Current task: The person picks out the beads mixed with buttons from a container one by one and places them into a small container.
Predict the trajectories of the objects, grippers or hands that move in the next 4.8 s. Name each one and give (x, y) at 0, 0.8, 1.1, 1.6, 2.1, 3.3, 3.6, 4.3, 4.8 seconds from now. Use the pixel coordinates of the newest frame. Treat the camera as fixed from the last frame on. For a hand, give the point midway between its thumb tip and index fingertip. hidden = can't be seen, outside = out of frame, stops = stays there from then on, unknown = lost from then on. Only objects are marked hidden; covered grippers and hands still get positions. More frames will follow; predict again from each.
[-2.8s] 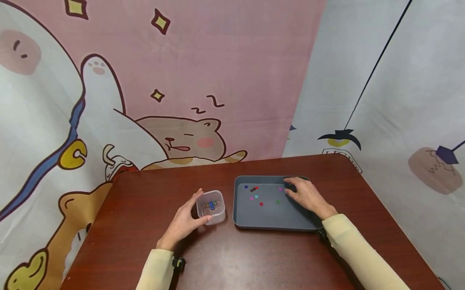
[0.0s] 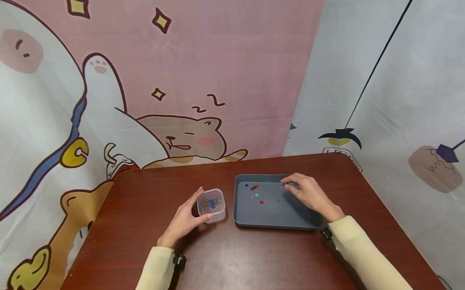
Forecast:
small blue bead: (284, 185) (263, 187) (252, 190) (238, 191) (224, 195) (217, 202) stops
right hand: (289, 185) (267, 189) (257, 191) (242, 193) (228, 196) (221, 204) (226, 203) (261, 192) (287, 185)

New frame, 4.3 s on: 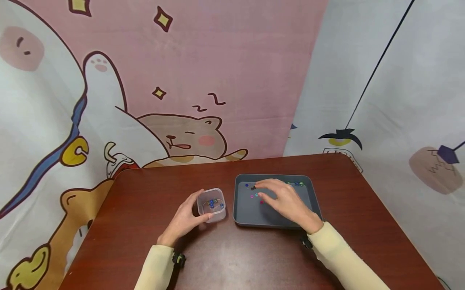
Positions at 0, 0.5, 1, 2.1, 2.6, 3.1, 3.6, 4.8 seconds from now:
right hand: (261, 192) (287, 185) (291, 185) (291, 186) (292, 186) stops

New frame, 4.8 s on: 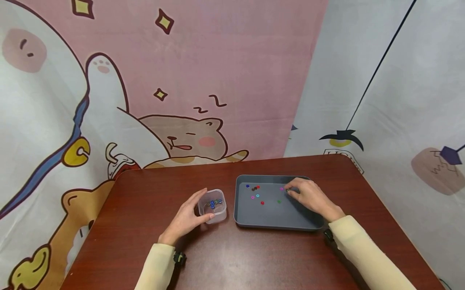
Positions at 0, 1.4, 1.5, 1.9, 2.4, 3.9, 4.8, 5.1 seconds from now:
small teal bead: (287, 190) (266, 191) (263, 191) (250, 192) (231, 196) (219, 202) hidden hidden
right hand: (292, 191) (271, 194) (268, 194) (255, 193) (235, 198) (222, 203) (271, 189) (286, 185)

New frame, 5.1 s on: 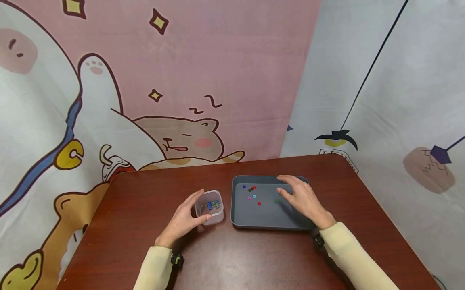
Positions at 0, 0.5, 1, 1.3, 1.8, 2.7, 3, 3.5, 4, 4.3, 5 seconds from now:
small dark blue bead: hidden hidden hidden hidden hidden hidden hidden hidden hidden (280, 191) (263, 187)
right hand: (282, 185) (292, 184) (292, 184) (292, 186) (290, 189) (291, 191) (289, 193) (289, 194) (288, 193) (285, 192) (267, 189)

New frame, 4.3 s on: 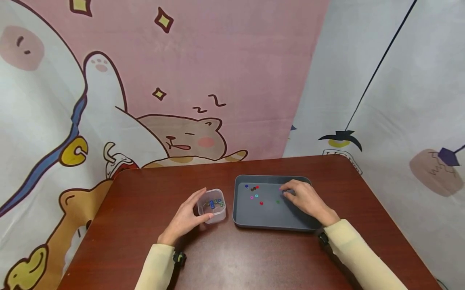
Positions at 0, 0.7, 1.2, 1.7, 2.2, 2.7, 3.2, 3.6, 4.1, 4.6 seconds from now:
small dark blue bead: (283, 192) (266, 187) (249, 190) (234, 193) (222, 196) (217, 202) hidden hidden hidden hidden
right hand: (288, 193) (270, 189) (252, 193) (238, 194) (226, 198) (220, 203) (224, 203) (254, 195) (294, 188) (308, 187)

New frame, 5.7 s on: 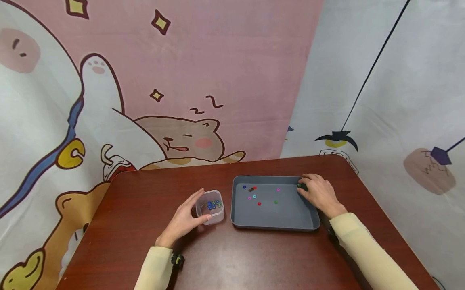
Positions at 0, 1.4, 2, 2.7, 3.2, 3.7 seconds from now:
small light green bead: (299, 186) hidden (298, 184) (286, 183) (269, 184) (247, 186)
right hand: (305, 187) (306, 187) (304, 185) (291, 185) (275, 186) (252, 188)

